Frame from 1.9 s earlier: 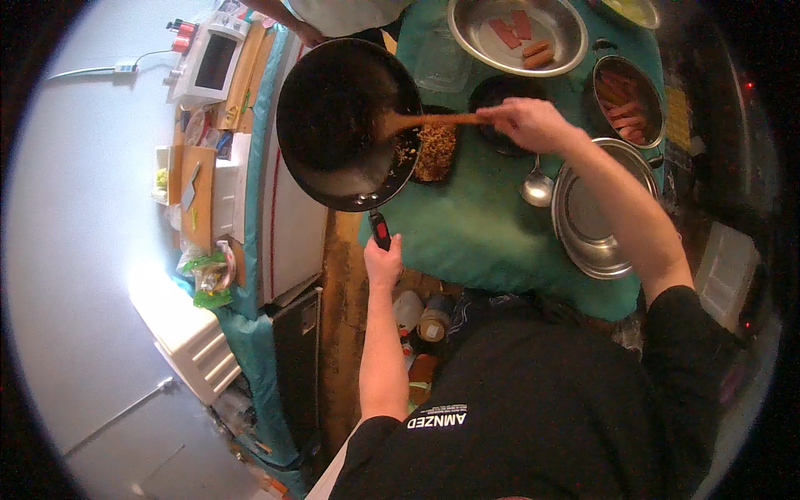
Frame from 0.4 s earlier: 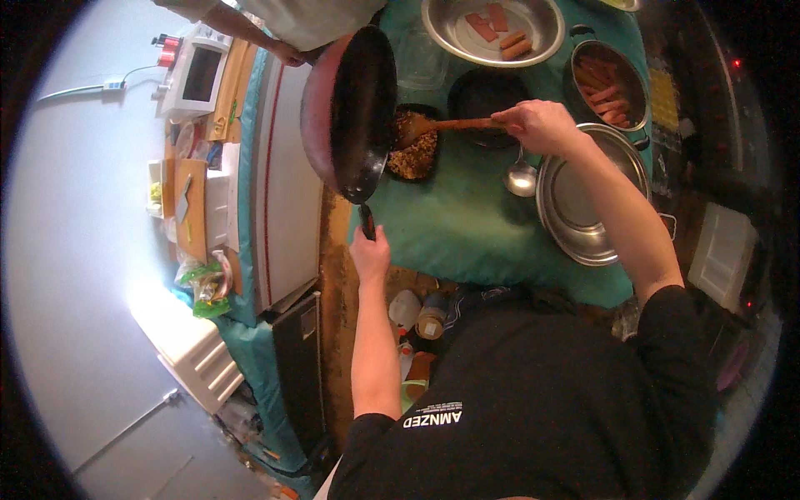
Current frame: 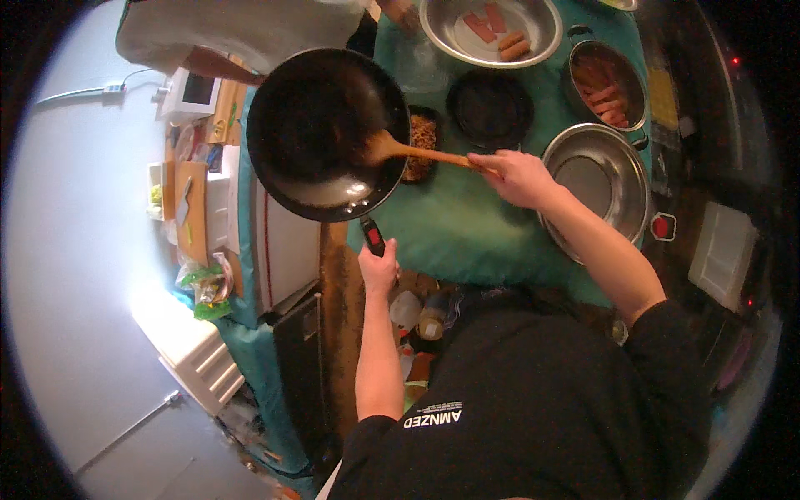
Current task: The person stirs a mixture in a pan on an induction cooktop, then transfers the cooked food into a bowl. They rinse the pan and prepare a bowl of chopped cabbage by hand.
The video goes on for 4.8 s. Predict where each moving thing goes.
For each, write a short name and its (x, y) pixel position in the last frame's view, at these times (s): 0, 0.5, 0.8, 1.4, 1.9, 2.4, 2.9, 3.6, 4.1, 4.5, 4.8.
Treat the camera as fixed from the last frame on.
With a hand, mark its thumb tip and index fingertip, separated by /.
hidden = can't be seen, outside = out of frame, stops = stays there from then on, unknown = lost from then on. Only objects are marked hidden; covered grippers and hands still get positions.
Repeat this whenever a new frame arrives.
black wok with red exterior: (328, 135) (331, 130) (343, 120) (357, 110) (391, 90) (628, 163) (710, 244) (724, 296) (731, 334) (736, 355) (728, 373)
wooden spatula: (428, 154) (435, 142) (419, 97) (444, 151) (480, 162) (678, 267) (699, 308) (701, 349) (715, 369) (711, 384) (698, 401)
left hand: (393, 239)/(387, 248) (395, 234)/(386, 240) (379, 237)/(369, 243) (371, 225)/(360, 226) (400, 229)/(390, 229) (553, 276)/(543, 275) (641, 318)/(638, 315) (664, 336)/(663, 331) (688, 356)/(688, 353) (698, 368)/(699, 364) (701, 373)/(702, 367)
right hand: (485, 173)/(471, 157) (486, 175)/(470, 153) (482, 140)/(465, 116) (486, 173)/(474, 157) (526, 225)/(516, 209) (684, 315)/(679, 303) (682, 352)/(679, 339) (685, 382)/(679, 375) (697, 396)/(693, 390) (697, 400)/(693, 396) (688, 410)/(684, 404)

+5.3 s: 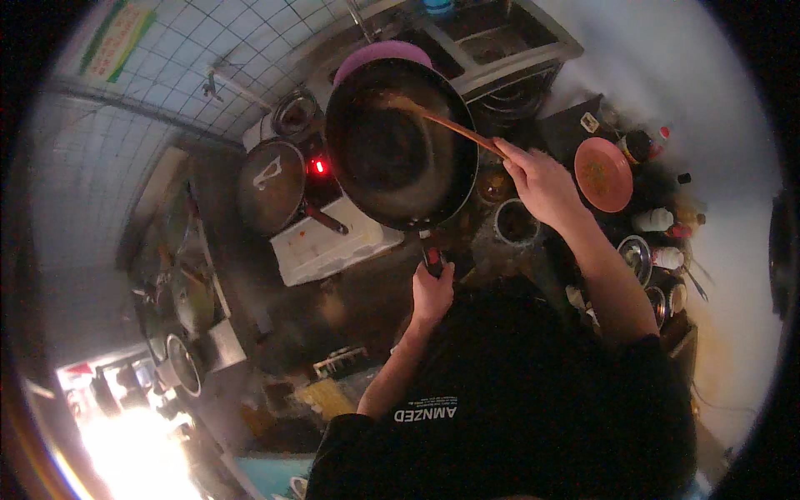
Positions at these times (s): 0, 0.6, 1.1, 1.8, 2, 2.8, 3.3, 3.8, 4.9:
black wok with red exterior: (401, 145) (364, 105) (345, 87) (340, 86) (337, 84) (344, 72) (351, 79) (344, 77) (328, 87)
wooden spatula: (450, 125) (376, 80) (373, 52) (394, 50) (411, 66) (430, 57) (418, 52) (400, 63) (411, 56)
left hand: (451, 262)/(441, 265) (409, 212)/(404, 217) (394, 166)/(391, 172) (384, 159)/(375, 166) (381, 160)/(368, 165) (391, 149)/(383, 152) (390, 155)/(385, 161) (380, 153)/(372, 162) (378, 158)/(373, 166)
right hand: (511, 167)/(503, 146) (443, 104)/(419, 85) (427, 67)/(401, 52) (434, 58)/(418, 51) (450, 69)/(438, 65) (467, 50)/(458, 46) (454, 42)/(445, 38) (444, 55)/(433, 54) (443, 51)/(434, 49)

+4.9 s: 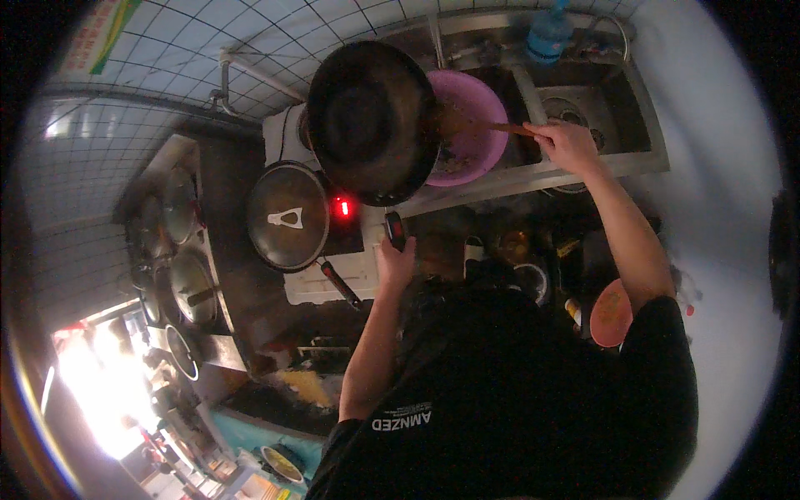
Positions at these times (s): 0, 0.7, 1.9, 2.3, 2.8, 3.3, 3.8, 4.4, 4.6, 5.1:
black wok with red exterior: (372, 122) (372, 124) (378, 110) (374, 117) (382, 118) (365, 121) (370, 120) (334, 146) (366, 161) (506, 259)
wooden spatula: (488, 126) (479, 131) (455, 125) (463, 126) (468, 130) (481, 140) (460, 113) (499, 190) (508, 214) (520, 319)
left hand: (411, 237)/(404, 241) (412, 236)/(399, 238) (400, 228)/(388, 229) (402, 234)/(390, 234) (398, 238)/(387, 240) (400, 243)/(393, 241) (400, 240)/(387, 240) (372, 274)/(367, 278) (379, 301)/(373, 301) (420, 353)/(413, 346)
right hand: (528, 139)/(518, 127) (515, 143)/(502, 135) (510, 146)/(502, 132) (507, 153)/(499, 140) (510, 159)/(500, 146) (514, 157)/(505, 142) (514, 144)/(500, 131) (538, 252)/(516, 247) (534, 291)/(514, 278) (497, 392)/(519, 375)

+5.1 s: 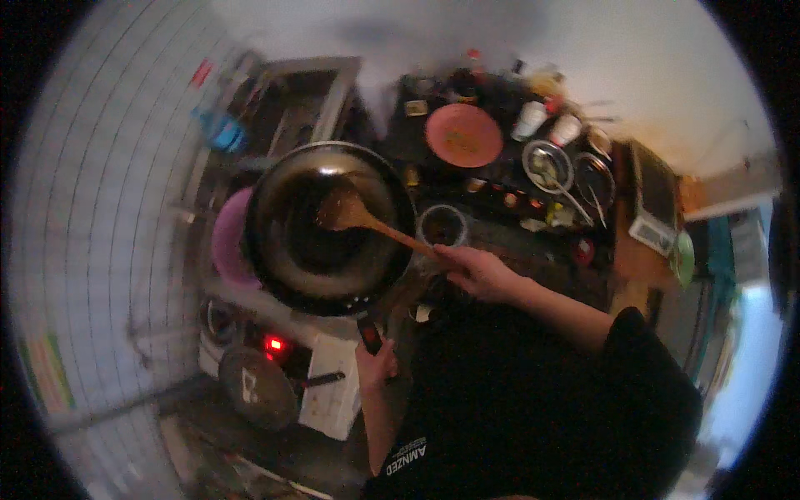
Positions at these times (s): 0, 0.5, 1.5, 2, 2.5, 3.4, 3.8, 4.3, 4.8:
black wok with red exterior: (329, 229) (513, 183) (652, 188) stops
wooden spatula: (390, 232) (545, 238) (659, 227) (662, 225) (662, 225) hidden hidden hidden hidden
left hand: (392, 340)/(384, 344) (489, 298)/(477, 292) (632, 218)/(627, 215) (640, 216)/(633, 216) (588, 268)/(584, 272) (519, 301)/(510, 309) (486, 324)/(489, 324) (455, 358)/(467, 353) (440, 388)/(447, 376)
right hand: (451, 275)/(439, 246) (579, 265)/(567, 266) (547, 356)/(540, 359) (555, 347)/(549, 347) (574, 330)/(572, 331) (561, 266)/(559, 267) (525, 242)/(525, 239) (437, 265)/(435, 261) (325, 331)/(323, 327)

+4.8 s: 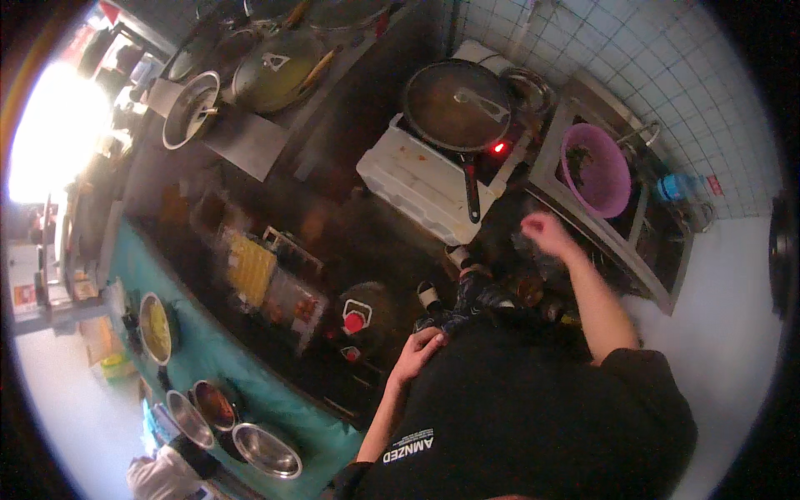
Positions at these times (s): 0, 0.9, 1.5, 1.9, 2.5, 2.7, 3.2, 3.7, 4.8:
left hand: (442, 336)/(445, 342) (407, 339)/(415, 353) (419, 353)/(416, 352) (421, 353)/(419, 354) (422, 352)/(429, 361) (426, 351)/(436, 365) (433, 346)/(429, 353) (430, 366)/(434, 371) (327, 338)/(335, 339)
right hand: (522, 228)/(522, 225) (506, 160)/(507, 134) (512, 161)/(508, 132) (506, 163)/(505, 139) (518, 166)/(518, 162) (530, 198)/(528, 196) (707, 137)/(719, 169) (694, 234)/(674, 270) (216, 96)/(229, 100)

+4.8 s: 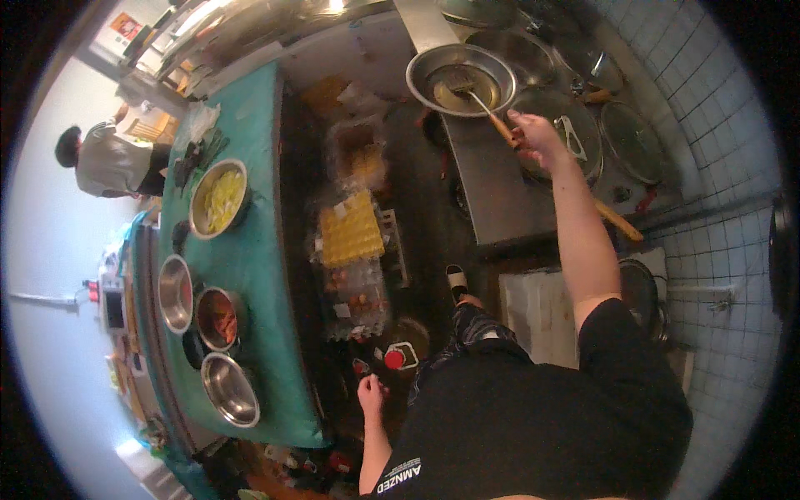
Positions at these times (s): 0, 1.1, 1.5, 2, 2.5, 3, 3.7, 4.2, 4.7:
stainless steel basin: (460, 81) (463, 83) (451, 85) (402, 166) (374, 323) (389, 374) (498, 410) (586, 430) (628, 431)
slotted metal spatula with wooden handle: (485, 110) (486, 99) (491, 105) (462, 169) (440, 329) (446, 402) (545, 448) (596, 477) outside
left hand: (375, 373)/(378, 378) (429, 117)/(428, 120) (421, 128)/(421, 131) (387, 216)/(392, 218) (372, 358)/(377, 360) (375, 404)/(378, 404) (439, 426)/(439, 427) (538, 425)/(534, 427) (606, 423)/(605, 420)
right hand: (510, 111)/(509, 123) (510, 153)/(512, 142) (516, 160)/(517, 150) (505, 227)/(500, 211) (484, 365)/(478, 347) (488, 427)/(485, 412) (541, 475)/(546, 460) outside/(555, 498) outside

